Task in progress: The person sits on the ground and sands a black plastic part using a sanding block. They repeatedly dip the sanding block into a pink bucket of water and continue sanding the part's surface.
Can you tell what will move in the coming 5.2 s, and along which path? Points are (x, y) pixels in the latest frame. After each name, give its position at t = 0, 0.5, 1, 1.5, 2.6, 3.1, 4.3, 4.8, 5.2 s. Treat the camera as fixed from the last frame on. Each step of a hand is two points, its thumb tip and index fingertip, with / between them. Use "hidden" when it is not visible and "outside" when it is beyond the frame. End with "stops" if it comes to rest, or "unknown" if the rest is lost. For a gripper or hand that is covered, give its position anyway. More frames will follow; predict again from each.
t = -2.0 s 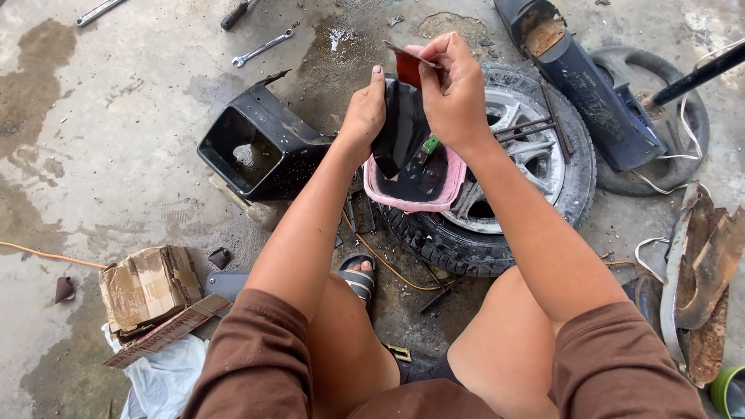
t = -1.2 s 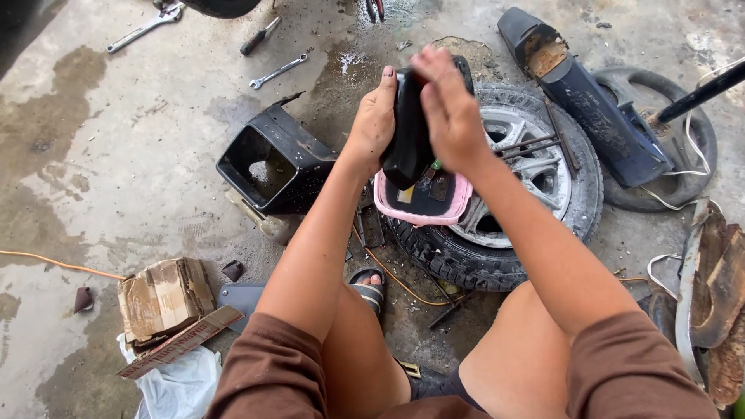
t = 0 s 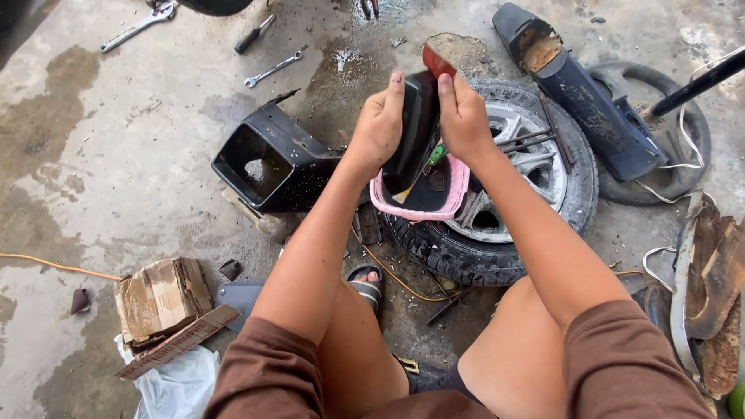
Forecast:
black plastic side cover: (414, 128) (418, 124) (436, 85) (402, 76) (397, 129) (391, 123) (387, 148) (407, 121) (395, 140)
red-brown sandpaper piece: (438, 64) (436, 63) (411, 89) (384, 118) (398, 102) (427, 157) (428, 128) (389, 152) (397, 105)
left hand: (399, 74)/(389, 113) (399, 72)/(395, 115) (381, 62)/(422, 87) (341, 49)/(386, 78) (359, 71)/(400, 98) (370, 73)/(359, 112) (367, 95)/(361, 128) (369, 86)/(394, 115) (365, 83)/(397, 109)
right hand: (443, 75)/(429, 82) (444, 74)/(425, 52) (414, 118)/(393, 91) (392, 154)/(372, 128) (408, 132)/(393, 106) (443, 129)/(431, 137) (439, 129)/(421, 113) (400, 175)/(385, 156) (408, 129)/(393, 103)

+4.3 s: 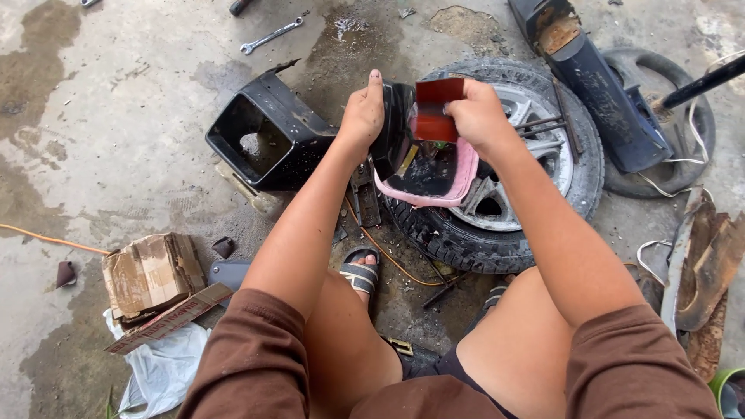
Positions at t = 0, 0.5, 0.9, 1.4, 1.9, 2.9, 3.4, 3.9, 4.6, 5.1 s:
black plastic side cover: (393, 128) (415, 101) (404, 120) (412, 118) (416, 118) (443, 117) (436, 110) (447, 116) (435, 109) (434, 77)
red-brown sandpaper piece: (438, 109) (398, 134) (409, 83) (424, 83) (424, 80) (461, 55) (437, 67) (439, 46) (437, 77) (419, 99)
left hand: (376, 69)/(367, 105) (379, 59)/(401, 93) (376, 56)/(408, 87) (389, 52)/(421, 87) (395, 50)/(416, 82) (422, 47)/(446, 91) (410, 42)/(445, 70) (438, 45)/(469, 69) (409, 43)/(442, 68) (380, 38)/(412, 71)
right hand: (449, 111)/(431, 92) (408, 158)/(393, 138) (419, 110)/(405, 81) (432, 108)/(419, 83) (438, 106)/(424, 80) (471, 75)/(454, 50) (452, 93)/(433, 71) (458, 70)/(441, 42) (442, 112)/(423, 83) (428, 133)/(403, 119)

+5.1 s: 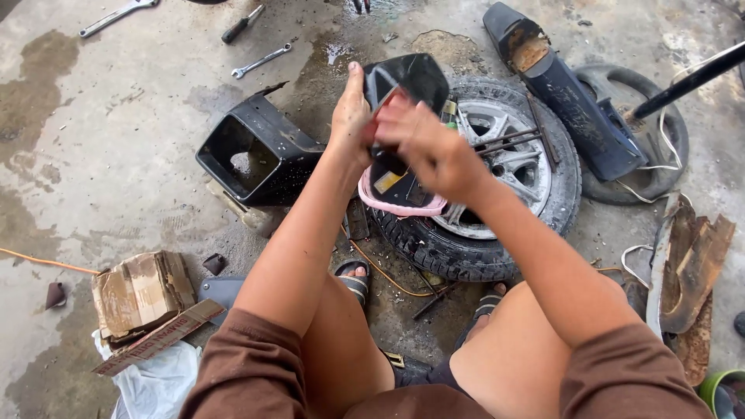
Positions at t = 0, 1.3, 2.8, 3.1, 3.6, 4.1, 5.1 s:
black plastic side cover: (405, 95) (420, 131) (423, 136) (421, 139) (424, 127) (388, 92) (355, 157)
red-brown sandpaper piece: (388, 115) (420, 87) (418, 94) (424, 82) (415, 99) (385, 132) (405, 177)
left hand: (352, 61)/(385, 90) (402, 62)/(427, 100) (403, 66)/(441, 87) (408, 69)/(440, 97) (397, 63)/(431, 93) (337, 54)/(375, 87) (352, 120)/(354, 129)
right hand: (398, 147)/(374, 134) (431, 116)/(405, 99) (427, 129)/(408, 112) (436, 112)/(418, 96) (428, 129)/(409, 124) (407, 160)/(388, 150) (405, 174)/(401, 164)

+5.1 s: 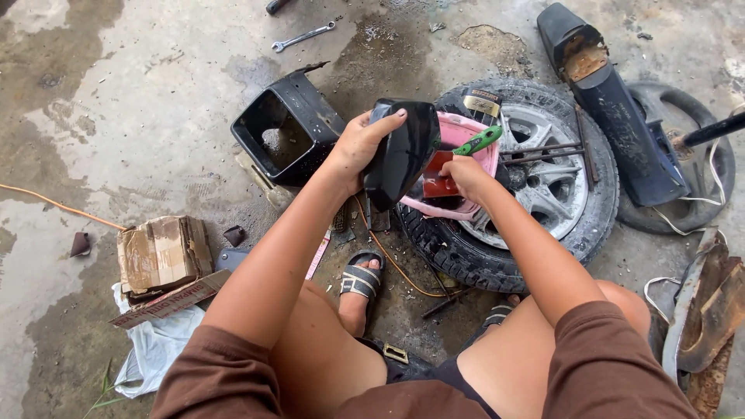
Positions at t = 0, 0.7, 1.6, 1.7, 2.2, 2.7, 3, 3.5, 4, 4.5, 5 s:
black plastic side cover: (403, 151) (428, 202) (453, 270) (452, 269) (449, 280) (457, 269) (448, 270) (444, 262) (455, 269) stops
red-brown sandpaper piece: (439, 176) (458, 155) (501, 228) (500, 251) (467, 276) hidden hidden hidden hidden hidden hidden
left hand: (407, 114)/(405, 123) (413, 163)/(421, 175) (455, 298)/(437, 269) (460, 293)/(441, 268) (430, 282)/(434, 279) (427, 274)/(438, 271) (404, 273)/(431, 269) (407, 268)/(432, 263) (417, 268)/(446, 265) (410, 268)/(443, 264) (418, 264)/(448, 264)
right hand: (440, 172)/(437, 162) (451, 161)/(451, 154) (504, 224)/(499, 214) (495, 244)/(490, 235) (458, 267)/(463, 250) (438, 312)/(426, 273) (435, 320)/(422, 274) (424, 328)/(416, 280) (433, 339)/(434, 280) (437, 327)/(442, 272) (453, 295)/(457, 254)

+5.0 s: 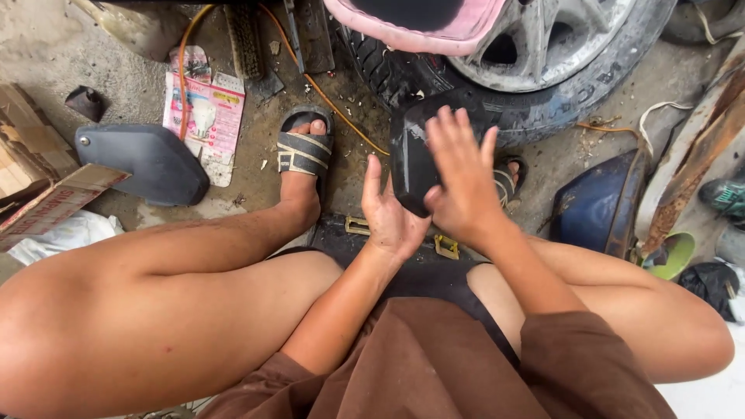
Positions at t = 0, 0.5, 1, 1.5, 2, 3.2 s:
black plastic side cover: (431, 151) (435, 144) (441, 141) (440, 139) (434, 146) (434, 147)
left hand: (371, 147)/(416, 144) (397, 145)/(421, 150) (406, 150)/(414, 165) (403, 155)/(417, 155) (406, 152)/(418, 172) (410, 149)/(409, 155)
right hand: (423, 193)/(430, 123) (429, 173)/(428, 122) (404, 224)/(407, 150) (438, 139)/(469, 90) (432, 148)/(458, 98) (418, 188)/(446, 136)

